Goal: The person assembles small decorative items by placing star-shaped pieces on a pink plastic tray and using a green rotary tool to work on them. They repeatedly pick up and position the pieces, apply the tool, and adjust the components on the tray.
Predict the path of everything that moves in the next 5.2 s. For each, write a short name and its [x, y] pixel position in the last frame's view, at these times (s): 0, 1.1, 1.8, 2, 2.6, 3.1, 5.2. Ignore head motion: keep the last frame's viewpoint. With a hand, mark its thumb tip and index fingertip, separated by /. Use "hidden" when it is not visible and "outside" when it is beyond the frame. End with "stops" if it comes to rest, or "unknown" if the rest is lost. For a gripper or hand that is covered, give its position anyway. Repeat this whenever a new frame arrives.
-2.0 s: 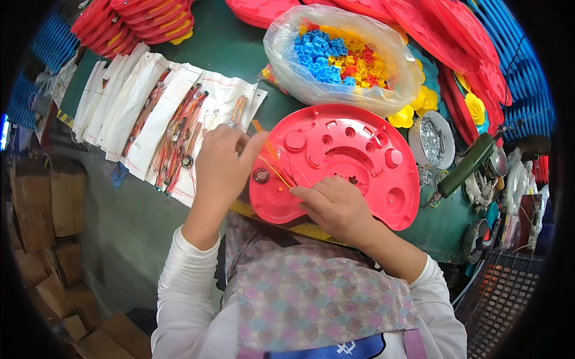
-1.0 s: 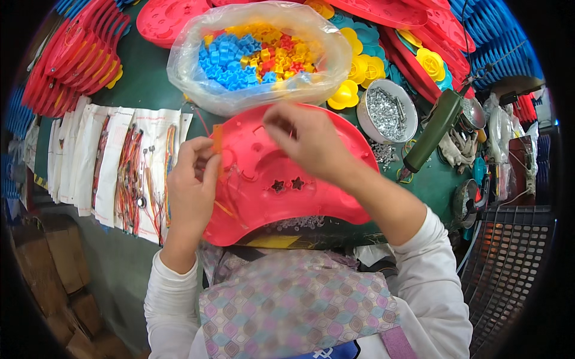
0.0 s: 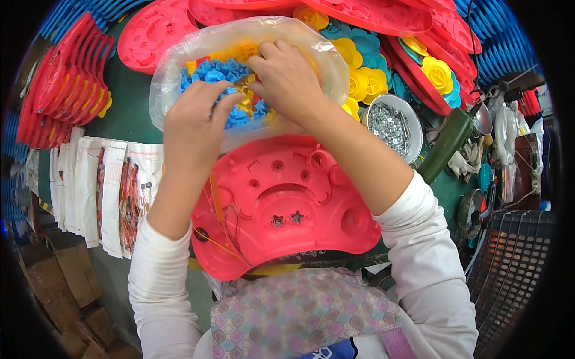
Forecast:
green electric screwdriver: [446, 146] [446, 146] [446, 146] [446, 146] [446, 146] [446, 146] [407, 282]
left hand: [235, 98]/[226, 89] [270, 227]/[271, 222] [276, 251]/[278, 237] [285, 271]/[283, 267] [296, 274]/[295, 270] [272, 225]/[272, 218] [268, 205]/[264, 204]
right hand: [252, 79]/[252, 65] [293, 229]/[298, 214] [327, 268]/[323, 261] [308, 265]/[306, 259] [301, 217]/[301, 211] [299, 213]/[299, 207] [409, 322]/[373, 244]

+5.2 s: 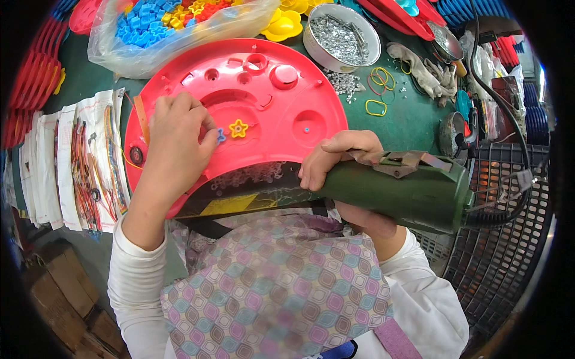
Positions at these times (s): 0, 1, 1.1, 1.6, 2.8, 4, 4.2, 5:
orange circuit board with wires: [142, 118] [142, 118] [142, 118] [139, 113] [231, 133] [222, 131] [222, 131] [240, 126]
green electric screwdriver: [395, 190] [375, 139] [371, 137] [343, 144] [366, 119] [274, 202] [310, 190] [385, 106]
left hand: [210, 131]/[205, 130] [232, 151]/[232, 144] [229, 155]/[230, 146] [166, 131]/[150, 132] [224, 143]/[220, 134] [197, 150]/[196, 139] [207, 182]/[202, 168] [247, 138]/[240, 128]
right hand: [411, 254]/[333, 138] [451, 222]/[323, 43] [451, 221]/[320, 41] [441, 235]/[307, 46] [437, 205]/[294, 47] [289, 264]/[208, 151] [409, 260]/[279, 108] [453, 202]/[331, 29]

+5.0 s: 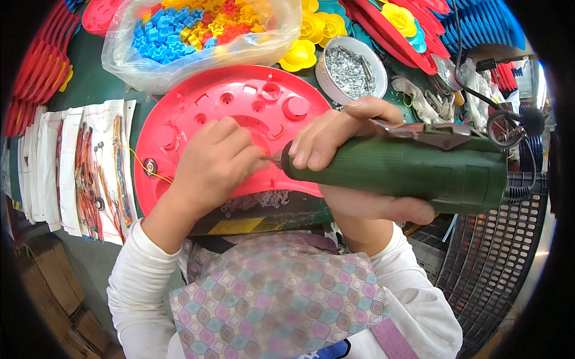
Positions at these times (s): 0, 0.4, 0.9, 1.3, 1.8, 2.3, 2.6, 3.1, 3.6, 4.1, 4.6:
orange circuit board with wires: [254, 154] [261, 153] hidden hidden hidden hidden hidden [233, 162] stops
small round wired switch: [150, 166] [150, 166] [150, 166] [150, 166] [150, 166] [150, 166] [150, 166] [157, 168] [171, 163] [187, 158] [270, 91]
green electric screwdriver: [395, 168] [374, 151] [413, 193] [394, 213] [350, 153] [305, 134] [290, 147] [310, 134] [271, 174] [330, 135] [412, 138]
left hand: [258, 165]/[253, 156] [256, 162]/[251, 155] [256, 158]/[252, 152] [258, 170]/[256, 156] [222, 165]/[221, 158] [217, 162]/[214, 153] [216, 165]/[215, 145] [150, 178]/[155, 161] [170, 170]/[161, 160] [182, 167]/[182, 154] [269, 94]/[270, 82]
right hand: [440, 237]/[356, 85] [412, 217]/[293, 88] [447, 249]/[354, 138] [416, 271]/[347, 168] [419, 224]/[269, 72] [293, 211]/[218, 96] [290, 237]/[204, 98] [407, 163]/[236, 89] [310, 236]/[206, 108] [357, 172]/[270, 84] [453, 165]/[391, 91]

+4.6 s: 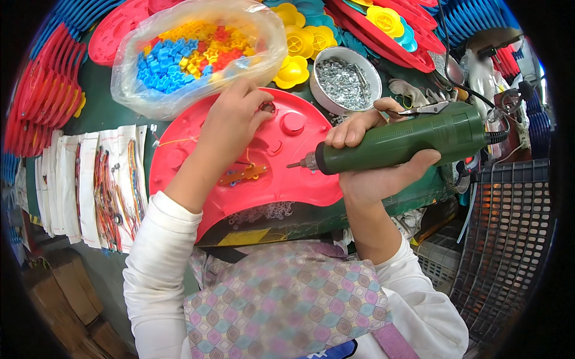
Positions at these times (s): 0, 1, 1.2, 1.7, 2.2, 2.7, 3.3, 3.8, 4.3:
green electric screwdriver: [402, 141] [432, 143] [429, 134] [438, 156] [427, 171] [428, 184] [410, 176] [410, 154] [454, 182]
left hand: [267, 112]/[266, 101] [262, 124]/[267, 102] [271, 134]/[277, 109] [318, 169]/[321, 157] [305, 178]/[307, 169] [304, 182]/[301, 176] [300, 180]/[295, 171] [300, 182]/[295, 174] [337, 121]/[332, 109]
right hand: [448, 163]/[376, 96] [442, 160]/[409, 101] [435, 150]/[404, 99] [479, 188]/[439, 106] [460, 212]/[411, 120] [456, 235]/[406, 126] [423, 212]/[368, 130] [436, 196]/[356, 111] [485, 217]/[453, 133]

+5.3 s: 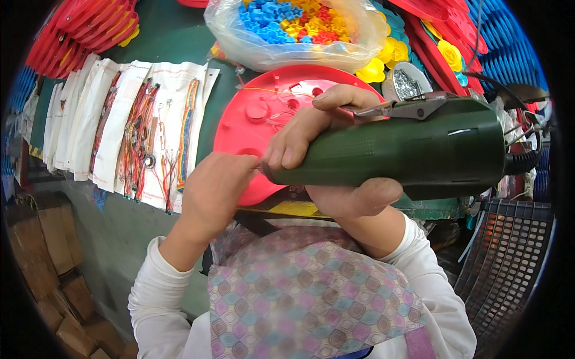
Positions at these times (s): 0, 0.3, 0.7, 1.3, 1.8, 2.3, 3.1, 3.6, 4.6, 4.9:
pink plastic tray: [307, 136] [307, 136] [312, 137] [312, 137] [317, 145] stops
green electric screwdriver: [386, 151] [348, 138] [333, 138] [414, 113] [483, 134] [476, 121] [482, 123] [478, 115] [454, 94] [453, 83]
left hand: [251, 175]/[253, 159] [231, 164]/[214, 141] [234, 163]/[221, 139] [229, 163]/[218, 131] [393, 88]/[395, 86] [386, 107]/[388, 105] [381, 107]/[387, 103] [357, 110]/[360, 101] [343, 111]/[343, 102] [342, 110]/[344, 102]
right hand: [414, 199]/[301, 77] [331, 174]/[279, 89] [299, 175]/[268, 110] [461, 130]/[379, 62] [480, 109]/[478, 104] [474, 105]/[462, 91] [492, 123]/[470, 90] [481, 115]/[453, 74] [429, 82]/[419, 65] [429, 80]/[411, 55]

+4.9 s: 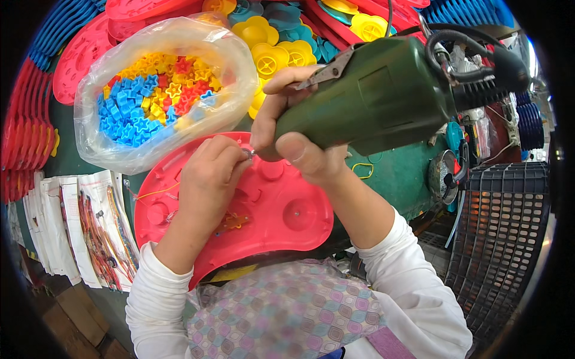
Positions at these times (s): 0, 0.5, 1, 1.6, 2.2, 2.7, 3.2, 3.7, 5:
green electric screwdriver: [361, 103] [419, 121] [357, 129] [422, 119] [420, 114] [435, 132] [382, 145] [349, 143] [407, 126]
left hand: [244, 163]/[240, 157] [251, 123]/[252, 122] [249, 120]/[248, 119] [273, 135]/[268, 129] [299, 125]/[301, 114] [291, 130]/[296, 120] [239, 174]/[235, 160] [231, 174]/[226, 166] [197, 180]/[196, 170]
right hand: [299, 135]/[286, 79] [410, 118]/[382, 72] [285, 148]/[304, 94] [408, 110]/[387, 64] [411, 103]/[390, 71] [443, 127]/[416, 78] [377, 158]/[323, 78] [316, 153]/[293, 87] [425, 123]/[444, 117]

